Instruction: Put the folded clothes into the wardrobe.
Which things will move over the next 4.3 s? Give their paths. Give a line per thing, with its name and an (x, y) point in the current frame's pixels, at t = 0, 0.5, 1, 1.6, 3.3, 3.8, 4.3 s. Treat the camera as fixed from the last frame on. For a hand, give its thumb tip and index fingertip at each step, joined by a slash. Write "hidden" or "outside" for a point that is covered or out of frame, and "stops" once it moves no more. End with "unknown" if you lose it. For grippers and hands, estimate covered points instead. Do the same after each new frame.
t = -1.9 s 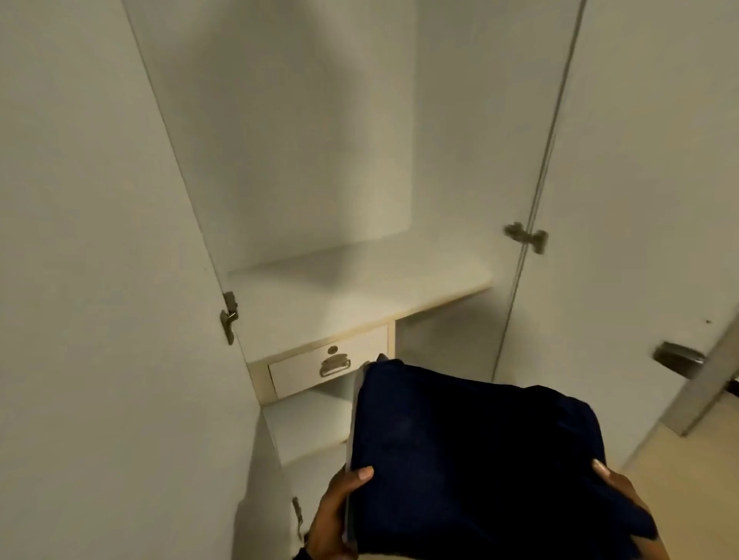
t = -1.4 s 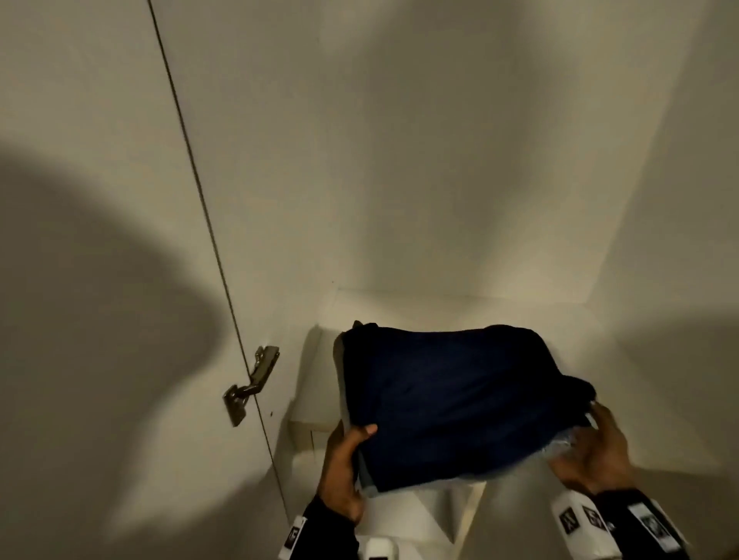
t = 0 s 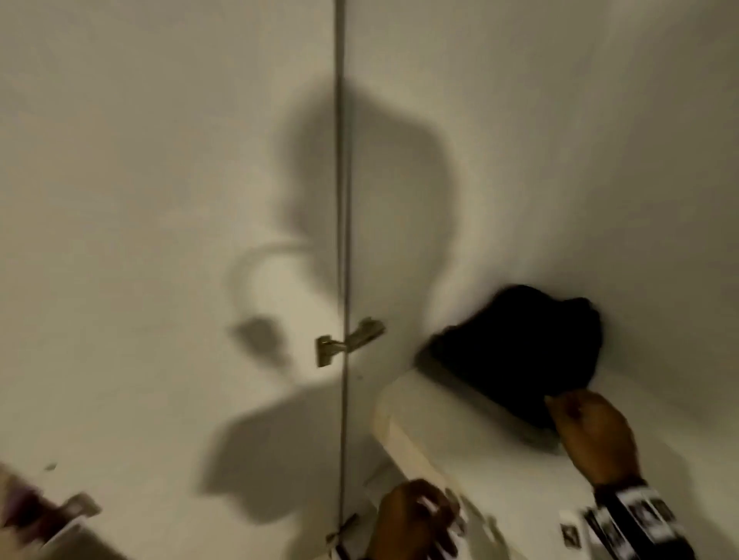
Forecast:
folded stack with maroon shirt on top: hidden (64, 480) (64, 480) (70, 485) outside outside outside

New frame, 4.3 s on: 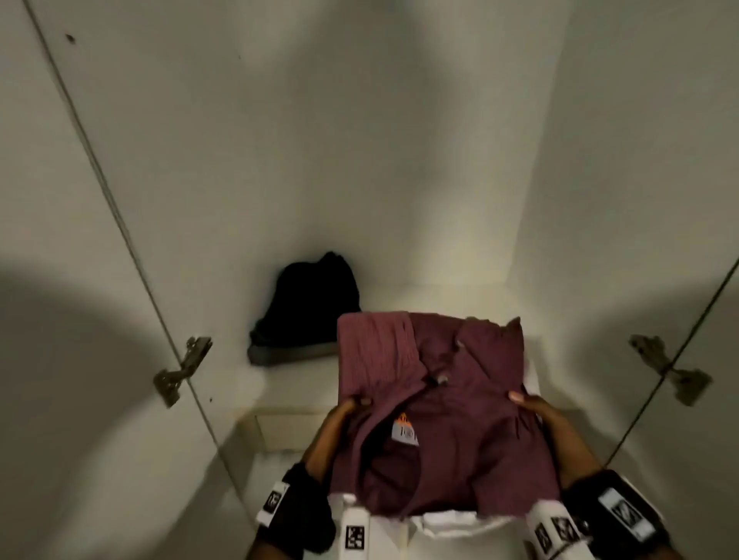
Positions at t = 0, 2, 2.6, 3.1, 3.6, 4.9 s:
folded stack with maroon shirt on top: (436, 416) hidden hidden hidden hidden (427, 297)

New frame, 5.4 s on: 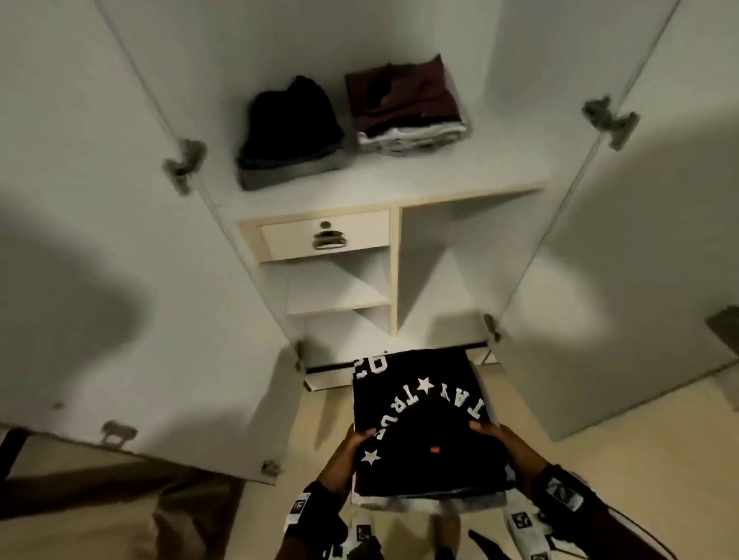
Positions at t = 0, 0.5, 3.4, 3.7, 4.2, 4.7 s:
folded stack with black printed T-shirt on top: (425, 425) (470, 325) (491, 284) hidden hidden hidden
wardrobe door with paper notice: (110, 266) (110, 266) hidden (247, 58) (240, 51) (238, 48)
plain wardrobe door with lock: (647, 254) (647, 254) hidden (582, 12) (563, 19) (558, 21)
left hand: (380, 438)/(388, 420) (435, 352)/(431, 351) unknown
right hand: (464, 431)/(453, 431) (498, 377)/(507, 377) unknown

